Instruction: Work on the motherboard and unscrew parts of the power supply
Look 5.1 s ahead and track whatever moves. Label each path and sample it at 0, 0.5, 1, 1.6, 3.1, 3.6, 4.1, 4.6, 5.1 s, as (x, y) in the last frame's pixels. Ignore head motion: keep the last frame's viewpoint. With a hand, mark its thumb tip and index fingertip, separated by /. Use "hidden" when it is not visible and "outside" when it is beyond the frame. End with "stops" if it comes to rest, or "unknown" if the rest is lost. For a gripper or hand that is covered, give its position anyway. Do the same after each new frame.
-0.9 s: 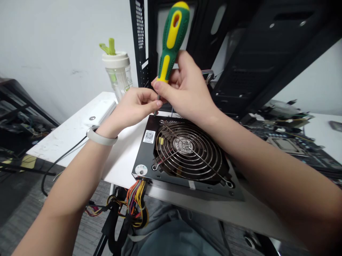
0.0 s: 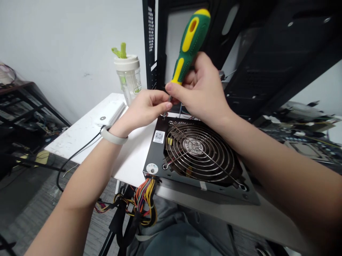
green and yellow screwdriver: (184, 57) (187, 56) (185, 55) (185, 58) (179, 59) (175, 59) (172, 60) (173, 58) (172, 58)
left hand: (171, 105)/(166, 113) (171, 106)/(166, 112) (177, 108)/(170, 112) (170, 108)/(170, 113) (169, 108)/(167, 113) (174, 109)/(163, 110) (178, 105)/(171, 104) (170, 107)/(170, 106) (173, 107)/(168, 107)
right hand: (162, 88)/(181, 69) (165, 86)/(176, 67) (159, 93)/(173, 81) (160, 89)/(174, 64) (161, 81)/(168, 71) (163, 80)/(168, 73) (168, 80)/(165, 64) (161, 85)/(163, 80) (157, 94)/(159, 81)

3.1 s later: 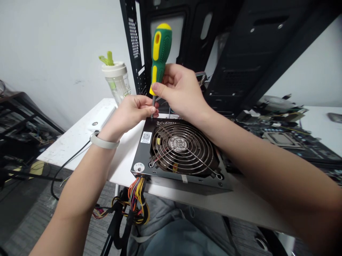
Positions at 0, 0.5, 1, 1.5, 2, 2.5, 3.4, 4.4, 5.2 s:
green and yellow screwdriver: (159, 66) (155, 66) (153, 67) (153, 66) (152, 65) (149, 65) (154, 64) (153, 64) (148, 65)
left hand: (156, 111)/(154, 115) (160, 111)/(151, 112) (161, 107)/(157, 106) (156, 110)/(156, 109) (158, 109)/(154, 109) (163, 110)/(155, 111) (161, 108)/(153, 106) (159, 111)/(150, 109) (155, 109)/(154, 110)
right hand: (145, 86)/(150, 77) (146, 85)/(150, 78) (152, 85)/(147, 71) (145, 89)/(147, 85) (142, 99)/(143, 87) (141, 94)/(148, 94) (140, 94)/(144, 89) (141, 93)/(144, 89) (146, 91)/(139, 82)

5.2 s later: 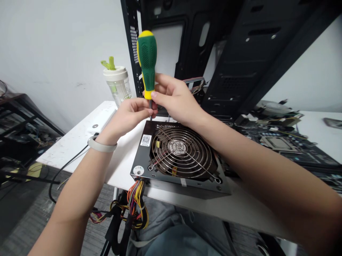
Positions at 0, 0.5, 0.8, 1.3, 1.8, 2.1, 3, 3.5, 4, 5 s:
green and yellow screwdriver: (149, 70) (149, 70) (151, 69) (150, 68) (151, 68) (153, 69) (157, 68) (150, 68) (152, 67) (158, 68)
left hand: (155, 112)/(153, 114) (155, 112)/(154, 114) (156, 113)/(154, 112) (159, 113)/(154, 112) (157, 112)/(154, 112) (154, 110)/(154, 113) (161, 113)/(152, 118) (159, 113)/(149, 116) (161, 111)/(149, 115) (150, 120)/(153, 119)
right hand: (146, 95)/(140, 86) (147, 96)/(141, 86) (143, 100)/(144, 93) (140, 98)/(148, 97) (142, 98)/(143, 94) (146, 94)/(142, 86) (142, 96)/(143, 84) (144, 96)/(145, 85) (142, 99)/(145, 92) (145, 95)/(149, 85)

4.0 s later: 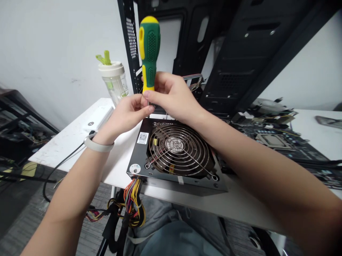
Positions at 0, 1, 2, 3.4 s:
green and yellow screwdriver: (149, 62) (155, 62) (159, 63) hidden
left hand: (158, 108)/(146, 112) (147, 117)/(150, 116) (147, 118)/(149, 117) (142, 108)/(144, 106)
right hand: (139, 95)/(141, 88) (142, 91)/(146, 81) (141, 89)/(151, 84) unknown

